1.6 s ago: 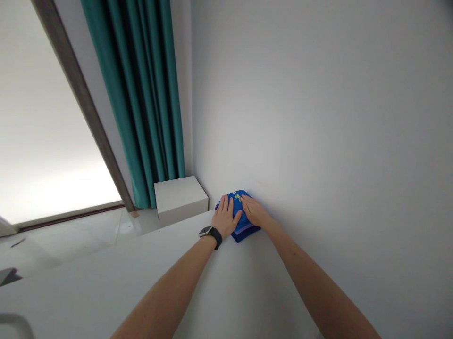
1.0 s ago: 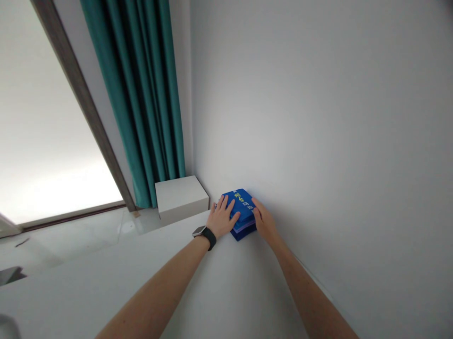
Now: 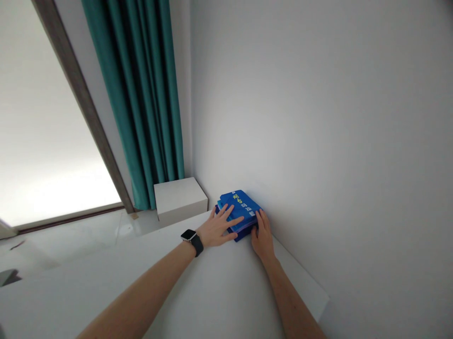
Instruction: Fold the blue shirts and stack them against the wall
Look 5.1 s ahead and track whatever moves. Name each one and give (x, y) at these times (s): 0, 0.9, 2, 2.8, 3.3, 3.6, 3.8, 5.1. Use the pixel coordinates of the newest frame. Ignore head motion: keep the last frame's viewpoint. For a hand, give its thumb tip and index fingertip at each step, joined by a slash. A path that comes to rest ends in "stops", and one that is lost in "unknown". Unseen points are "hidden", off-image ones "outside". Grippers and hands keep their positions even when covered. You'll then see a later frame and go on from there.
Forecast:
left hand: (237, 235)/(243, 218) (227, 210)/(228, 200) (218, 220)/(225, 201) (197, 263)/(202, 252) (162, 277)/(168, 266) (120, 293)/(129, 279) (94, 305)/(105, 288) outside
right hand: (257, 227)/(257, 210) (250, 228)/(245, 215) (240, 237)/(243, 219) (213, 263)/(211, 249) (187, 273)/(190, 254) (155, 283)/(160, 262) (138, 289)/(144, 267) outside

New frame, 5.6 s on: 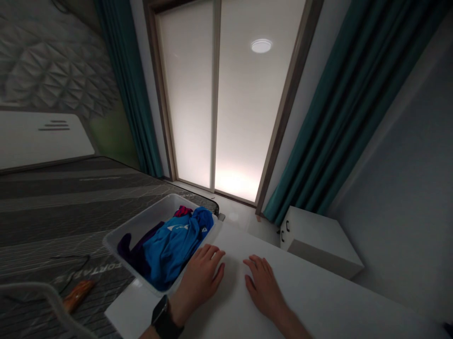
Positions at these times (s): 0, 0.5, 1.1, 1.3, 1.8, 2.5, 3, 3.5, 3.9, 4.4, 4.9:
light blue T-shirt with green logo and star badge: (172, 247) (172, 247) (167, 245) (173, 240) (176, 243) (175, 247) (194, 260) (215, 271) (230, 272) (280, 296) (289, 305)
left hand: (222, 264)/(227, 256) (167, 271)/(171, 272) (165, 269)/(168, 259) (166, 269)/(164, 250) (166, 270)/(167, 253) (176, 271)/(167, 243) (189, 257)/(197, 244) (215, 308)/(219, 260) (236, 315)/(243, 272) outside/(296, 304) outside/(301, 309)
right hand: (251, 276)/(244, 263) (192, 243)/(185, 246) (182, 239)/(183, 240) (199, 217)/(200, 220) (197, 231)/(192, 222) (190, 241)/(183, 239) (195, 280)/(196, 230) (225, 255)/(225, 256) (247, 269)/(251, 268) (304, 302)/(305, 303) (324, 320)/(322, 318)

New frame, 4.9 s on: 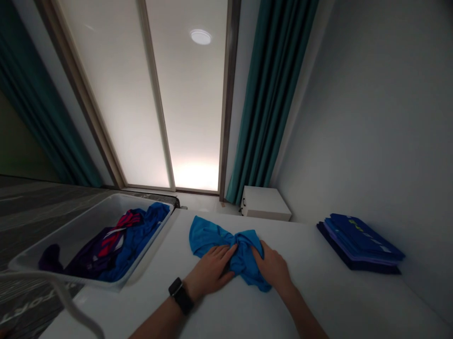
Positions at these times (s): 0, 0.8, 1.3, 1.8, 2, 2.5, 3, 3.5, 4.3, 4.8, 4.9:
light blue T-shirt with green logo and star badge: (232, 248) (239, 247) (237, 248) (247, 253) (247, 252) (247, 253) (249, 257) (246, 256) (238, 213) (237, 206) (238, 205)
left hand: (233, 273)/(239, 246) (219, 244)/(218, 248) (212, 250)/(215, 245) (205, 254)/(211, 244) (199, 254)/(207, 242) (205, 245)/(207, 243) (205, 246)/(207, 240) (202, 241)/(203, 242) (223, 205)/(225, 210) (218, 196)/(222, 196) (215, 193)/(219, 191)

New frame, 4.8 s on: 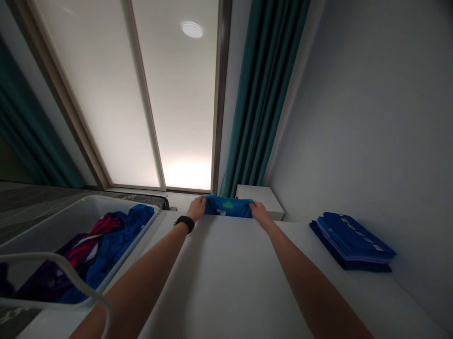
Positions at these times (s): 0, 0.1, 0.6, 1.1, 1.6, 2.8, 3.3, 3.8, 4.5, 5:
light blue T-shirt with green logo and star badge: (228, 207) (230, 206) (222, 233) (224, 264) (226, 260) (243, 272) (232, 275) (230, 276) (236, 272) (234, 273)
left hand: (207, 196)/(212, 197) (205, 193)/(208, 191) (190, 243)/(194, 238) (186, 308)/(184, 305) (208, 261)/(211, 243) (209, 246)/(208, 228) (195, 258)/(191, 240) (208, 238)/(206, 224) (210, 227)/(207, 217) (197, 228)/(196, 220)
right hand: (250, 201)/(245, 202) (253, 197)/(248, 197) (255, 252)/(250, 248) (260, 314)/(251, 302) (254, 257)/(257, 240) (275, 270)/(275, 250) (261, 273)/(262, 253) (258, 247)/(259, 234) (265, 239)/(268, 228) (265, 243)/(264, 233)

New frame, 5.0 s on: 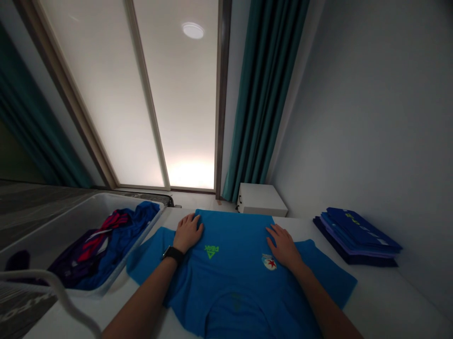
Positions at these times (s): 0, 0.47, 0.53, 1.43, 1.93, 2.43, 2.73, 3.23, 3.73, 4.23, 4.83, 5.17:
left hand: (201, 224)/(200, 216) (199, 223)/(201, 217) (197, 222)/(199, 216) (200, 205)/(199, 199) (190, 221)/(191, 217) (187, 212)/(190, 212) (201, 209)/(201, 212) (190, 212)/(194, 210) (186, 217)/(189, 211) (189, 215)/(189, 208) (194, 208)/(194, 207) (193, 212)/(197, 209)
right hand: (268, 237)/(267, 229) (215, 237)/(212, 228) (212, 237)/(210, 227) (213, 237)/(210, 229) (212, 237)/(213, 225) (215, 240)/(217, 228) (216, 239)/(216, 227) unknown

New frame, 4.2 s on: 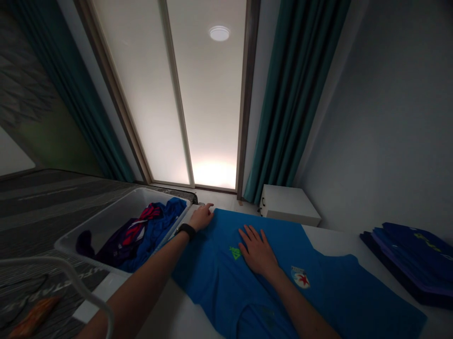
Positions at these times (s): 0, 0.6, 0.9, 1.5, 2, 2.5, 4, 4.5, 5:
left hand: (213, 214)/(213, 207) (217, 207)/(217, 206) (217, 211)/(220, 208) (215, 213)/(217, 208) (220, 220)/(222, 212) (235, 232)/(234, 220) (273, 238)/(276, 232) stops
right hand: (239, 242)/(240, 230) (240, 242)/(240, 230) (240, 241)/(240, 230) (240, 242)/(240, 229) (240, 241)/(240, 230) (272, 239)/(274, 227) (303, 241)/(302, 239) (321, 234)/(315, 221) (320, 245)/(307, 233)

